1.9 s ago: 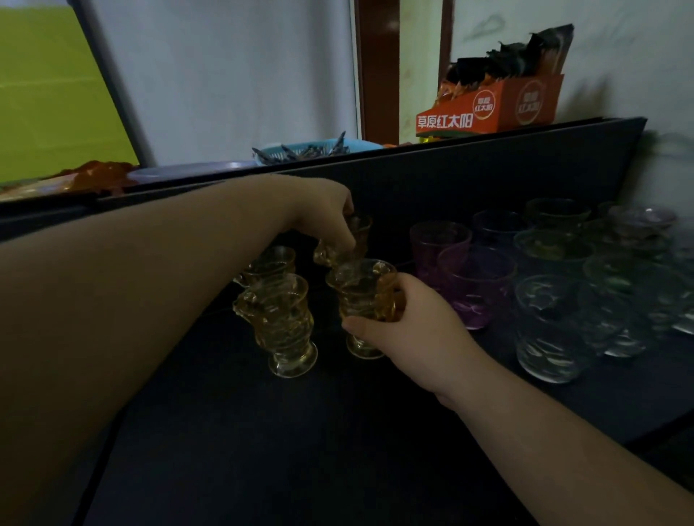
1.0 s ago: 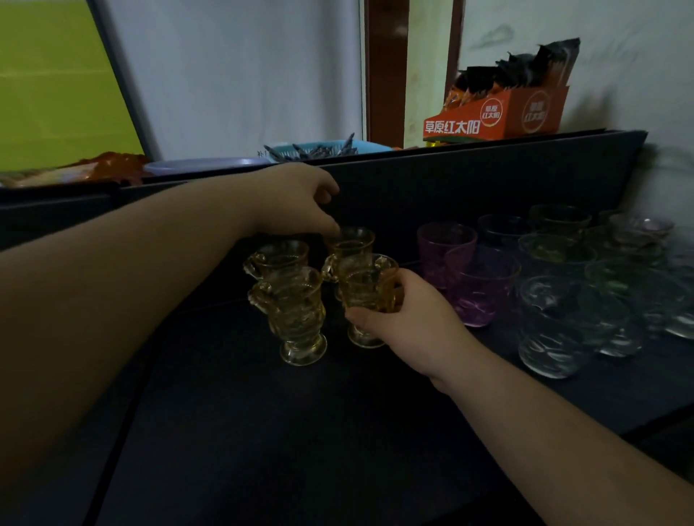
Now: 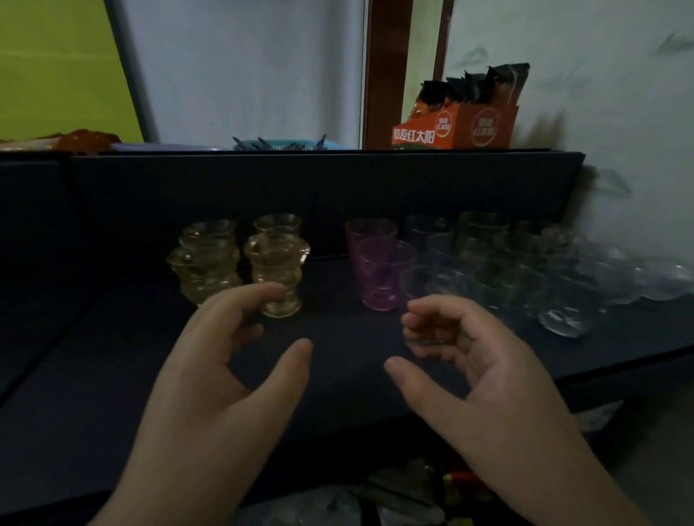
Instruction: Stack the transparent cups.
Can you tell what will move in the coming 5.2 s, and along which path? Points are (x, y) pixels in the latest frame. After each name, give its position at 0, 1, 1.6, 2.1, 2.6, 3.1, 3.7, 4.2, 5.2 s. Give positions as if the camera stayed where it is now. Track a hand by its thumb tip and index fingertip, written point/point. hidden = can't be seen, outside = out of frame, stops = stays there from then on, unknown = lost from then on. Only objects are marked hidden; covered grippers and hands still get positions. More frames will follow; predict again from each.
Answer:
clear textured cup: (432, 291) (432, 291) (438, 284) (516, 244) (501, 276) (507, 279) (525, 280) stops
clear textured cup: (505, 296) (505, 296) (503, 294) (505, 308) (496, 317) (507, 319) (524, 311) stops
clear textured cup: (573, 298) (573, 298) (573, 298) (573, 298) (573, 298) (573, 298) (573, 298) (574, 290) (607, 211)
left hand: (330, 348)/(294, 284) (500, 332)/(425, 251) (510, 293)/(417, 235) (596, 261)/(486, 196) (561, 293)/(485, 232) (568, 297)/(490, 236) (597, 277)/(481, 227) (469, 260)/(454, 207) (409, 273)/(346, 222)
right hand: (394, 375)/(401, 311) (537, 356)/(547, 282) (504, 316)/(514, 261) (497, 325)/(511, 279) (493, 322)/(496, 278) (509, 324)/(506, 267) (620, 310)/(621, 246) (585, 305)/(615, 269) (658, 210)/(636, 186)

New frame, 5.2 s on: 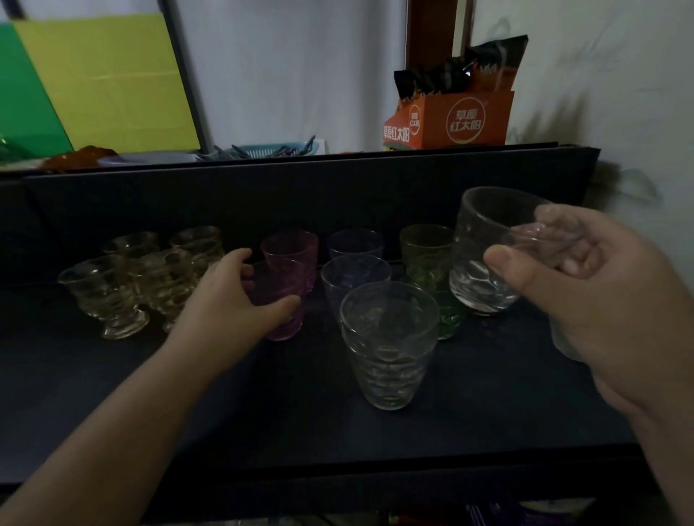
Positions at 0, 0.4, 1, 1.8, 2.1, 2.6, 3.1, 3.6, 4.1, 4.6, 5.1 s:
clear textured cup: (389, 331) (389, 331) (389, 331) (389, 331) (389, 331) (389, 331) (389, 331) (388, 333) (368, 161) (336, 215) (330, 237)
clear textured cup: (389, 367) (389, 367) (389, 367) (389, 367) (389, 367) (389, 367) (389, 367) (386, 371) (363, 201) (336, 243) (333, 262)
clear textured cup: (501, 249) (423, 200) (356, 244) (349, 273) (348, 272) (331, 269) (336, 277) stops
clear textured cup: (354, 280) (354, 280) (354, 280) (341, 303) (342, 303) (335, 299) (341, 303) stops
pink cup: (276, 298) (243, 264) (279, 206) (289, 244) (289, 245) (264, 269) (259, 284) (254, 292) (252, 283) stops
pink cup: (293, 252) (293, 252) (293, 252) (293, 252) (285, 270) (259, 301) (259, 325) (252, 338) (245, 323) (251, 319) (253, 321)
left hand: (297, 303)/(245, 243) (259, 263)/(211, 200) (299, 196)/(255, 154) (307, 242)/(279, 204) (309, 243)/(274, 210) (289, 272)/(244, 224) (285, 301)/(229, 239) (284, 313)/(216, 248) (279, 305)/(219, 252) (281, 301)/(232, 254) (282, 299)/(231, 252)
right hand: (512, 264)/(525, 220) (399, 201)/(436, 155) (343, 257)/(359, 196) (349, 294)/(356, 236) (346, 293)/(357, 236) (312, 287)/(346, 235) (412, 323)/(425, 237) (355, 385)/(393, 306) (336, 172)/(395, 116) (310, 231)/(356, 173) (304, 259)/(350, 200)

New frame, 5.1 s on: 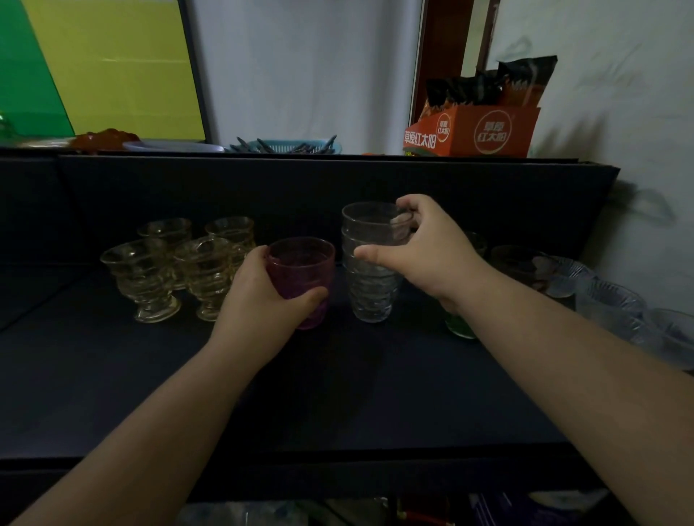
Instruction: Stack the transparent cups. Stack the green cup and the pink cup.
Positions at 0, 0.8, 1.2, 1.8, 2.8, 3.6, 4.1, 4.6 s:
clear textured cup: (374, 258) (393, 255) stops
pink cup: (300, 271) (330, 300) (365, 308) stops
pink cup: (308, 309) (338, 340) (372, 345) stops
green cup: (460, 322) (460, 322) (460, 322) (468, 309) (461, 241) (490, 275) (480, 292) (477, 293)
yellow-green cup: (474, 244) (474, 244) (474, 244) (474, 244) (474, 244) (499, 313) (499, 319) (496, 323)
reddish-brown cup: (516, 266) (516, 266) (516, 266) (516, 266) (590, 254) (573, 163) (427, 185) (401, 214)
left hand: (325, 291)/(272, 243) (363, 337)/(293, 262) (421, 334)/(313, 230) (524, 302)/(471, 248) (514, 226)/(479, 192) (541, 281)/(487, 229) (546, 312)/(447, 232) (535, 329)/(449, 241)
right hand: (353, 253)/(394, 199) (515, 325)/(542, 264) (565, 328)/(595, 270) (598, 314)/(617, 254) (577, 250)/(597, 230) (553, 150)/(587, 143) (416, 177)/(433, 167) (389, 214)/(401, 182)

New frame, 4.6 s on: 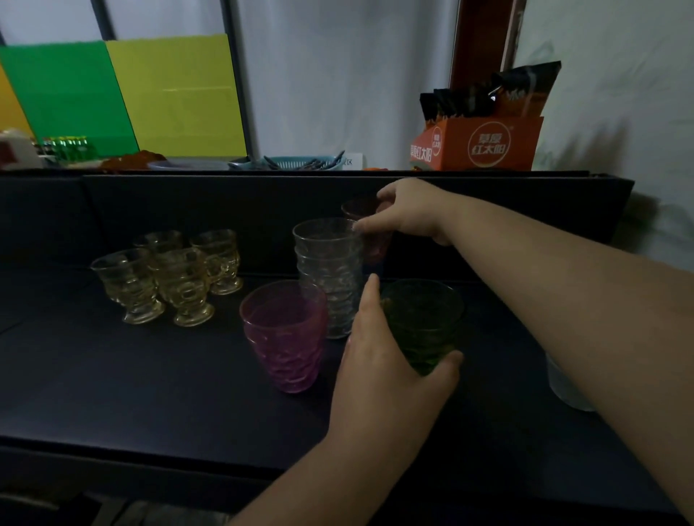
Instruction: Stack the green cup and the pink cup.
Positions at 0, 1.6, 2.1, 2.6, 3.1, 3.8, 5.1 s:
pink cup: (285, 322) (285, 322) (285, 322) (285, 322) (284, 348) (268, 311) (293, 266)
pink cup: (291, 361) (291, 361) (291, 361) (291, 361) (281, 376) (268, 332) (299, 278)
green cup: (422, 316) (221, 247) (258, 240) (276, 275) (274, 284) (256, 254) (283, 227)
yellow-green cup: (423, 350) (245, 314) (267, 286) (283, 309) (281, 316) (263, 282) (287, 248)
reddish-brown cup: (370, 230) (426, 296) (434, 298) (408, 272) (402, 297) (399, 288) (396, 257)
blue cup: (372, 264) (419, 339) (419, 346) (390, 327) (392, 344) (392, 327) (395, 280)
left hand: (469, 360)/(378, 260) (293, 312)/(222, 187) (292, 277)/(232, 190) (308, 313)/(262, 230) (307, 337)/(254, 238) (283, 287)/(235, 234) (324, 273)/(253, 226)
right hand: (349, 230)/(377, 197) (399, 323)/(443, 255) (402, 329)/(452, 256) (378, 312)/(432, 217) (372, 327)/(421, 249) (369, 314)/(430, 248) (355, 277)/(420, 245)

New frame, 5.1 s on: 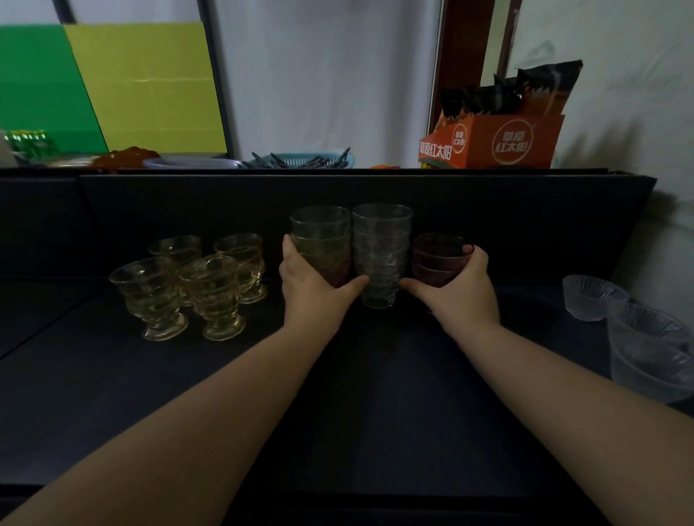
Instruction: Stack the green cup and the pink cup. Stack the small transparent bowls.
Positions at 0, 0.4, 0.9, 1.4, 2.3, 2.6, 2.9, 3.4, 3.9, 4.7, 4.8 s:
small ribbed clear bowl: (654, 367) (654, 367) (654, 367) (654, 367) (643, 335) (665, 290) (664, 320) (610, 301) (550, 305) (593, 250) (599, 260)
small ribbed clear bowl: outside outside outside outside outside outside outside (676, 258) (585, 282) (590, 296) (594, 297)
small ribbed clear bowl: (647, 325) (647, 325) (647, 325) (647, 325) (647, 325) (647, 325) (647, 325) (600, 334) (548, 327) (589, 269) (595, 278)
small ribbed clear bowl: (592, 297) (592, 297) (592, 297) (592, 297) (592, 297) hidden hidden hidden (580, 304) (579, 317) (581, 318)
left hand: (367, 278)/(286, 230) (364, 285)/(283, 238) (420, 404)/(393, 308) outside/(680, 377) outside/(618, 279) outside/(641, 242) outside/(646, 275) (640, 322)/(592, 289) (582, 307)/(534, 267) (623, 262)/(555, 215) (631, 272)/(560, 223)
right hand: (398, 281)/(459, 245) (399, 285)/(466, 247) (487, 384)/(509, 340) outside outside outside outside (640, 265)/(654, 241) (569, 289)/(583, 260) (567, 309)/(570, 293) (570, 308)/(576, 291)

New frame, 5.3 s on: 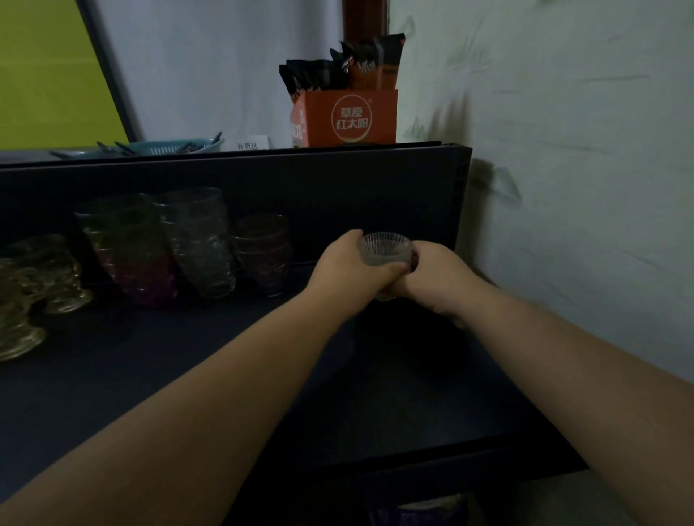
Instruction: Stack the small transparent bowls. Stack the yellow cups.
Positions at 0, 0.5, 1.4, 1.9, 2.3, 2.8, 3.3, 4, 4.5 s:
yellow footed cup with handle: (13, 312) (13, 312) (13, 312) (13, 312) (13, 312) (20, 307) (30, 302) (47, 297) (51, 294)
small ribbed clear bowl: (385, 251) (351, 242) (339, 243) stops
small ribbed clear bowl: (386, 277) (352, 265) (342, 265) stops
small ribbed clear bowl: (385, 265) (351, 253) (340, 254) stops
small ribbed clear bowl: (386, 292) (351, 279) (342, 278) stops
left hand: (405, 264)/(364, 232) (310, 310)/(289, 264) (228, 349)/(202, 288) (68, 429)/(45, 346) outside outside outside outside outside
right hand: (373, 287)/(375, 263) (338, 275)/(357, 246) (366, 326)/(383, 274) (209, 421)/(233, 343) outside outside/(6, 286) outside/(7, 288) outside/(28, 283) outside/(36, 278)

